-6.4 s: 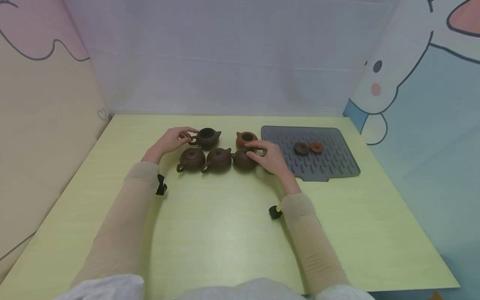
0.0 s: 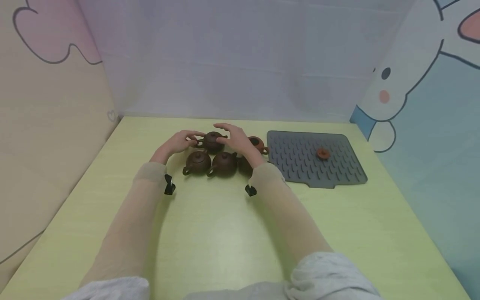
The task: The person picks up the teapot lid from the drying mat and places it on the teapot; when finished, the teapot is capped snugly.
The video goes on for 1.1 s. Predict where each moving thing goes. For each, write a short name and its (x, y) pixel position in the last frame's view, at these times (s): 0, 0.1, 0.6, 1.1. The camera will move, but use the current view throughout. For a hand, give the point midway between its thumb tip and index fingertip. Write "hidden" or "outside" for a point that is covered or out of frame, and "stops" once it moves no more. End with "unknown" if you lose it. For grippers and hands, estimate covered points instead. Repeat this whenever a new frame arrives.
left hand: (199, 138) (199, 138) (199, 138) (209, 131)
right hand: (214, 132) (215, 133) (230, 132) (255, 138)

